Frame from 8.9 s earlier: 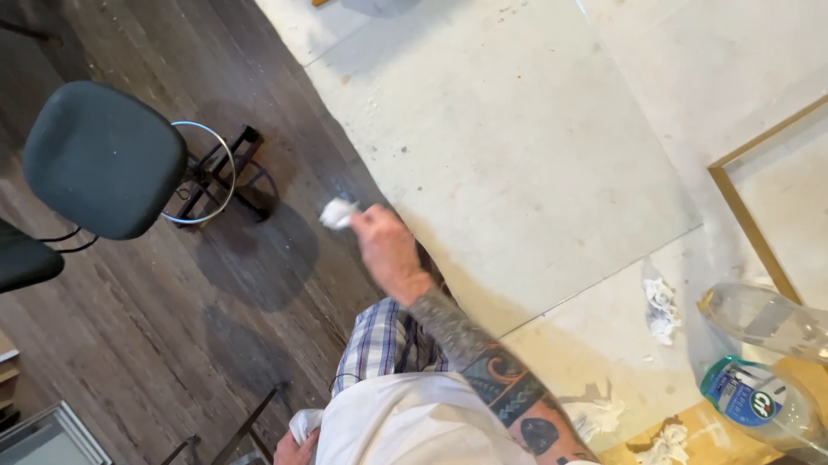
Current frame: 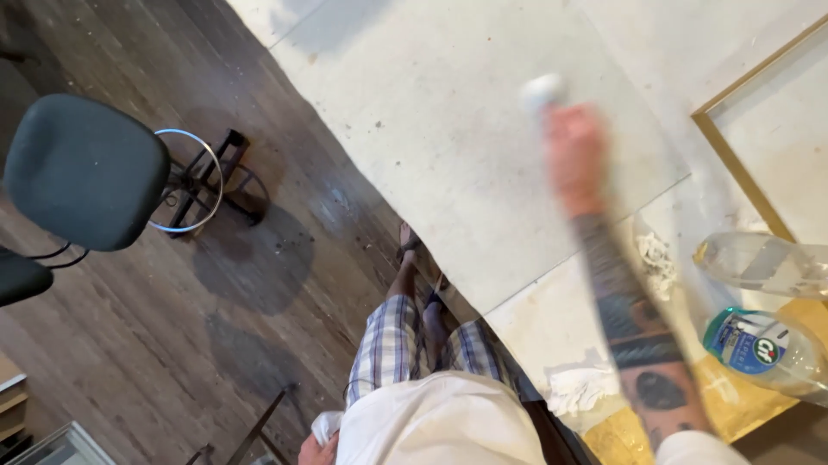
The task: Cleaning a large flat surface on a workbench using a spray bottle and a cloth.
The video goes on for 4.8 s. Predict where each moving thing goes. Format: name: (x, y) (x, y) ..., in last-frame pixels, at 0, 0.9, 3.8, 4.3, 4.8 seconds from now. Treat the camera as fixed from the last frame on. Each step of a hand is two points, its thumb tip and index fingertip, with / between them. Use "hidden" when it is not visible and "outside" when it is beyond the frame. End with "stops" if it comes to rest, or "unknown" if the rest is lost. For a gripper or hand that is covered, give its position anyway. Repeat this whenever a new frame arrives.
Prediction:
small white paper wad with a rounded tip: (542, 93) (348, 301) (617, 320) stops
crumpled white paper towel: (581, 387) (581, 387) (575, 205) (669, 162) (672, 165)
bunched white cloth: (326, 425) (316, 434) hidden hidden (320, 452)
left hand: (342, 427)/(326, 430) (330, 441)/(314, 446) unknown
right hand: (544, 119)/(548, 133) (375, 312)/(366, 302) (582, 232)/(571, 212) (669, 179)/(661, 163) (683, 185)/(670, 157)

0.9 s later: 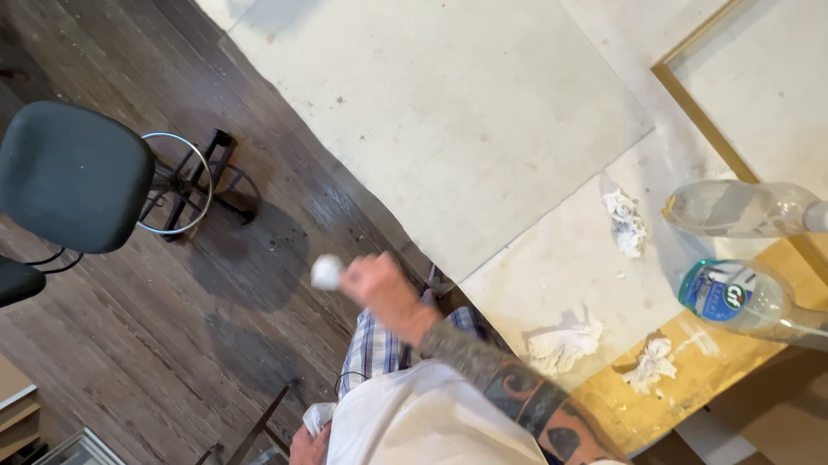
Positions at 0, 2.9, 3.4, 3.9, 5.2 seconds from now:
small white paper wad with a rounded tip: (329, 273) (597, 278) stops
crumpled white paper towel: (563, 345) (549, 166) (635, 113) (638, 116) (590, 131)
bunched white cloth: (318, 417) hidden hidden (321, 431) (319, 434)
right hand: (355, 281)/(345, 271) (557, 192)/(544, 172) (635, 130)/(627, 115) (650, 134)/(636, 108) (604, 145)/(592, 126)

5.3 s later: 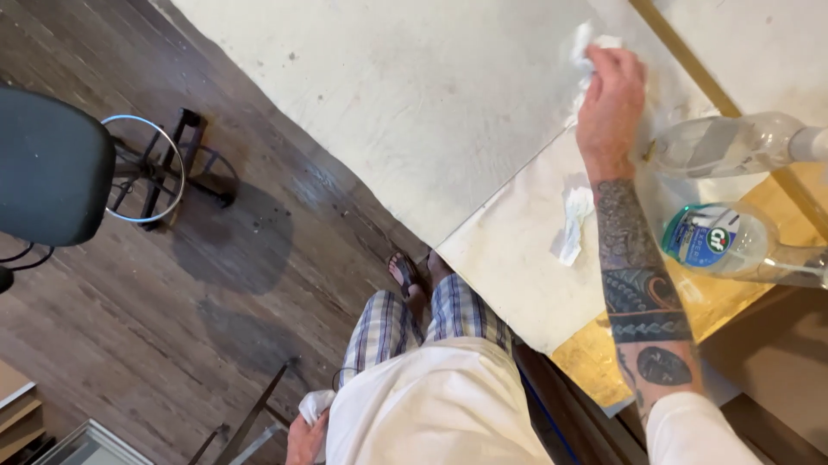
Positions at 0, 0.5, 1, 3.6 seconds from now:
crumpled white paper towel: (591, 52) (444, 150) (439, 125) (513, 26)
left hand: (327, 409)/(316, 414) (330, 399)/(313, 407) (349, 406)/(331, 419) (340, 402)/(328, 411)
right hand: (581, 82)/(569, 64) (465, 176)/(441, 166) (439, 165)/(429, 154) (515, 47)/(500, 26)

